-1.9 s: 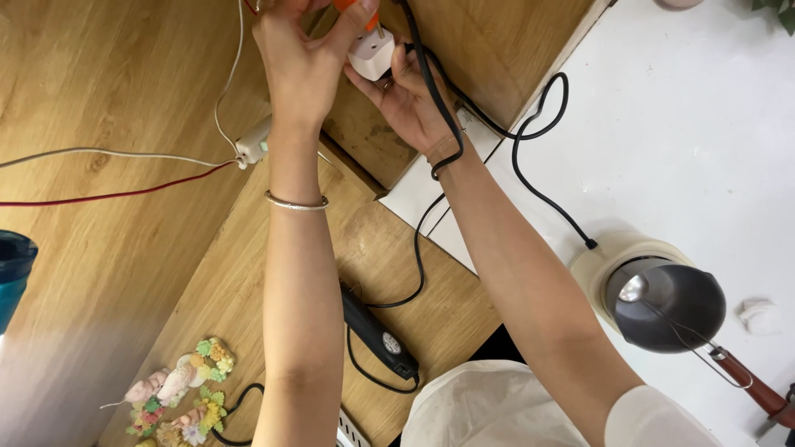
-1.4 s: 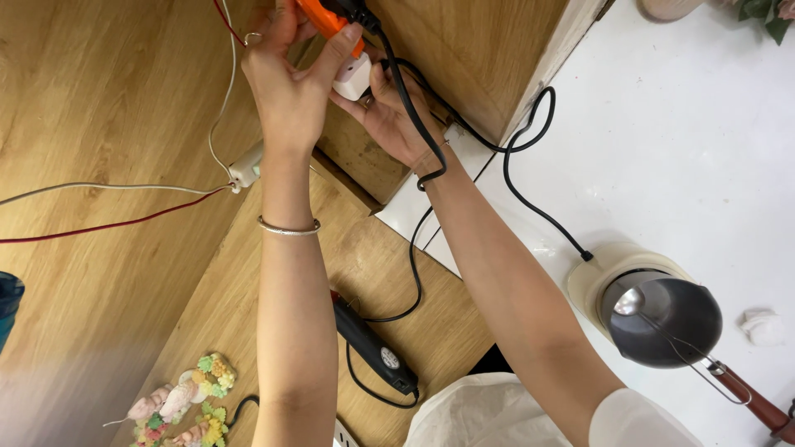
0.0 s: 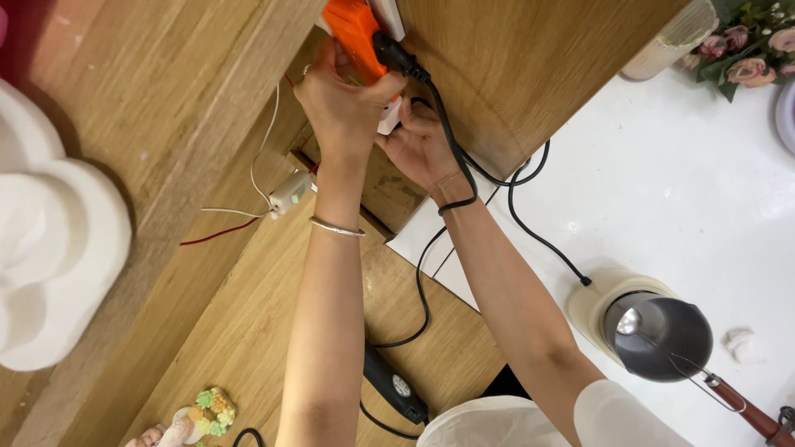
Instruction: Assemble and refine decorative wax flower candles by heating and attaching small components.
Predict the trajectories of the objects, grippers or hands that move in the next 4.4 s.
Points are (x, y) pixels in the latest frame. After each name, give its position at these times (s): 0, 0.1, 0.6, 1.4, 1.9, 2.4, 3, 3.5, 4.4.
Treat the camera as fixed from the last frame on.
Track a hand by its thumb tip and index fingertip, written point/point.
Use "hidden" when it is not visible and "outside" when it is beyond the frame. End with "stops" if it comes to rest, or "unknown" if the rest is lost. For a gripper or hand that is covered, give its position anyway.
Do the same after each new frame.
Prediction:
cream electric hot plate: (617, 310) (617, 310) (617, 310) (617, 310) (618, 335) (631, 330) (671, 389) stops
small steel pot with wooden handle: (662, 338) (662, 338) (662, 338) (662, 338) (628, 322) (634, 301) (658, 335) (652, 309) (671, 325)
metal spoon with wire handle: (652, 343) (652, 343) (652, 343) (652, 343) (630, 341) (638, 328) (677, 372) (666, 349) (691, 376)
black heat gun with red nozzle: (386, 376) (386, 376) (386, 376) (386, 376) (386, 376) (386, 376) (386, 376) (373, 385) (453, 422)
left hand: (391, 68)/(361, 52) (391, 70)/(359, 59) (398, 77)/(357, 53) (554, 363)/(537, 329) (635, 381)/(575, 318) (603, 360)/(580, 274) (662, 414)/(658, 399) (384, 411)/(395, 385) (478, 430)/(476, 391)
right hand: (399, 104)/(396, 93) (399, 111)/(403, 103) (418, 91)/(396, 74) (659, 419)/(674, 400) (640, 372)/(644, 372) (704, 398)/(667, 389) outside/(663, 423) (734, 434)/(733, 411) outside/(696, 425)

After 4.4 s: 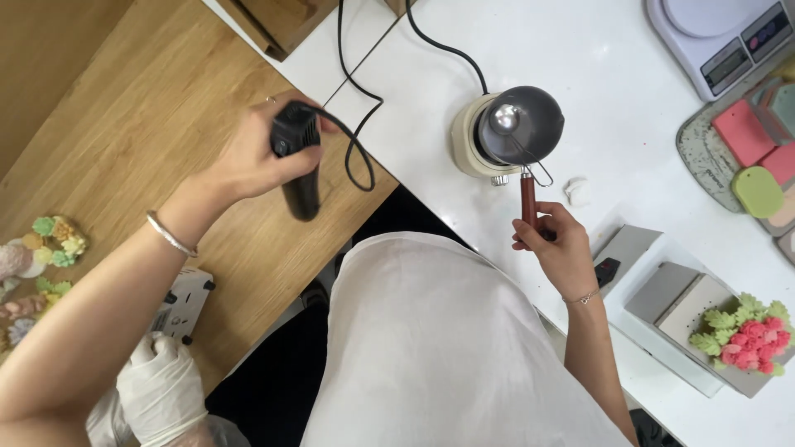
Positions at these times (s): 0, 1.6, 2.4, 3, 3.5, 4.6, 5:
metal spoon with wire handle: (520, 142) (587, 138) (598, 110) (599, 116) (600, 119) (604, 114) (604, 111)
black heat gun with red nozzle: (297, 159) (577, 18) (585, 26) (596, 26) (611, 21) (617, 5) (623, 20)
left hand: (316, 154)/(320, 124) (627, 25)/(586, 15) (632, 39)/(591, 19) (638, 43)/(601, 27) (646, 39)/(611, 27) (648, 17)/(598, 23) (651, 44)/(615, 30)

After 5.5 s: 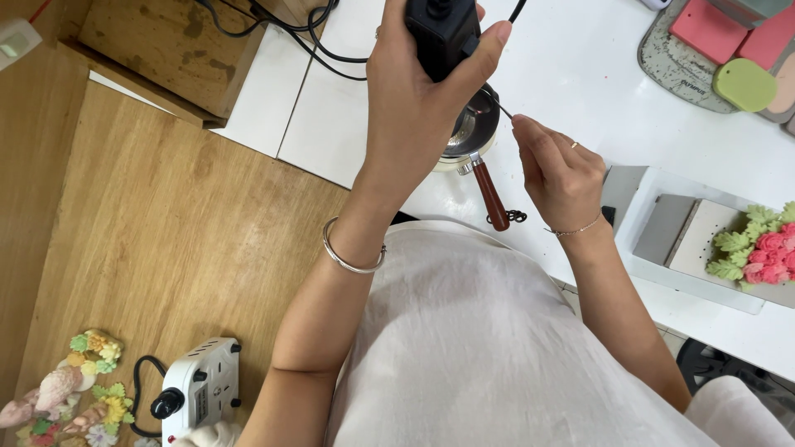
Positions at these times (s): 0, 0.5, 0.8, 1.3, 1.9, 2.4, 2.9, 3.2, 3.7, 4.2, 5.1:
metal spoon with wire handle: (498, 106) (498, 106) (499, 107) (499, 108) (488, 111) (471, 113) (461, 108) (445, 122) (495, 119) (504, 122) (493, 122)
black heat gun with red nozzle: (443, 35) (451, 35) (450, 35) (452, 31) (202, 160) (242, 254) (246, 244) stops
left hand: (504, 32)/(468, 27) (518, 32)/(476, 26) (517, 31)/(478, 24) (512, 19)/(480, 32) (94, 121)/(124, 109) (216, 192)/(211, 200) (236, 172)/(205, 178) (460, 199)/(440, 184) (488, 179)/(487, 197) (485, 193)/(480, 205) (486, 190)/(482, 205)
right hand: (521, 131)/(518, 120) (519, 132)/(517, 122) (519, 133)/(518, 123) (520, 132)/(519, 122) (521, 123)/(530, 115) (512, 106)/(517, 98) (485, 115)/(498, 101) (460, 108)/(461, 103) (520, 128)/(518, 118) (522, 147)/(522, 139) (521, 149)/(520, 140)

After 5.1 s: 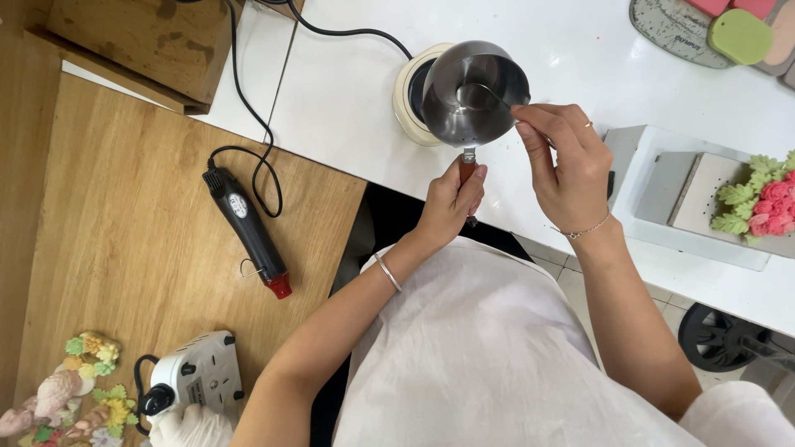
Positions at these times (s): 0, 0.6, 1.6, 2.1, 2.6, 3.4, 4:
small steel pot with wooden handle: (475, 94) (467, 97) (487, 102) (467, 99) (428, 99) (515, 85) (515, 85)
metal spoon with wire handle: (489, 96) (475, 112) (499, 109) (481, 106) (460, 102) (531, 95) (531, 95)
left hand: (485, 168)/(481, 184) (475, 169)/(465, 187) (482, 176)/(476, 190) (475, 170)/(470, 187) (457, 168)/(454, 167) (729, 209)/(748, 195) outside
right hand: (520, 121)/(518, 113) (518, 121)/(510, 114) (526, 130)/(527, 121) (501, 125)/(502, 115) (497, 132)/(519, 100) outside outside

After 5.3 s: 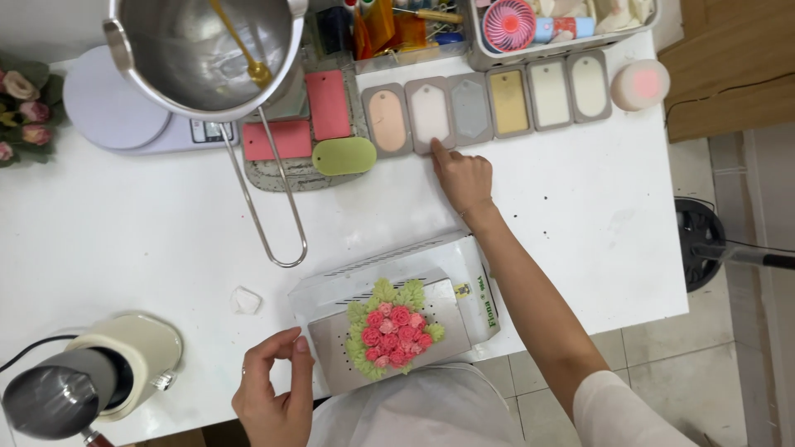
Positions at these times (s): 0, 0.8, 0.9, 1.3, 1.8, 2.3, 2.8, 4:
grey mold with white hexagonal wax tablet: (430, 114) (426, 130) (426, 128) (447, 134) (478, 268) (244, 399) (188, 416) (201, 393)
left hand: (306, 345)/(294, 332) (315, 340)/(306, 329) (321, 338)/(313, 326) (337, 336)/(330, 325) (386, 357)/(390, 299) (243, 399)/(268, 366) (183, 415)/(215, 377) (196, 387)/(221, 354)
right hand: (437, 159)/(436, 140) (450, 154)/(453, 152) (452, 149)/(456, 151) (470, 152)/(476, 155) (563, 270)/(558, 272) (336, 362)/(331, 356) (285, 377)/(276, 378) (287, 353)/(277, 358)

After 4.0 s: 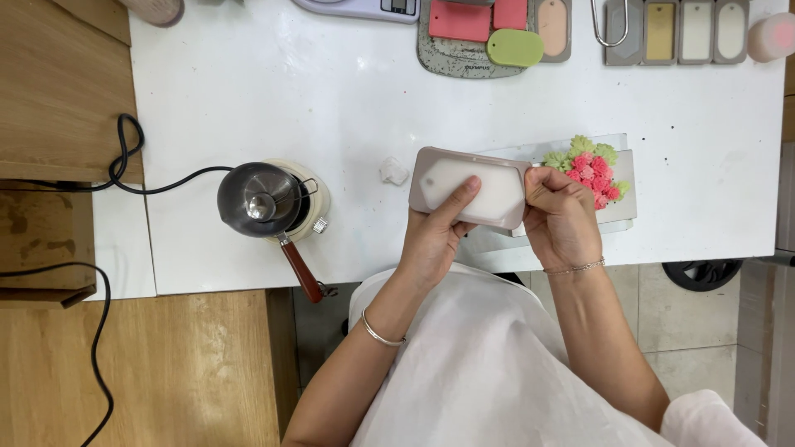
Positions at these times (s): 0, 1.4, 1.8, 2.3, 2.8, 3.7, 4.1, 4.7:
grey mold with white hexagonal wax tablet: (471, 189) (443, 177) (441, 183) (437, 181) (433, 186) (418, 199) (431, 192) (442, 199)
left hand: (469, 181)/(466, 169) (467, 175)/(453, 164) (457, 177)/(450, 165) (452, 174)/(451, 166) (445, 179)/(441, 169) (444, 202)/(437, 187) (463, 202)/(454, 179) (473, 214)/(468, 189)
right hand: (530, 176)/(526, 176) (486, 201)/(487, 191) (482, 206)/(482, 197) (483, 199)/(499, 167) (473, 210)/(481, 166) (461, 223)/(469, 194) (470, 216)/(477, 195) (480, 231)/(488, 207)

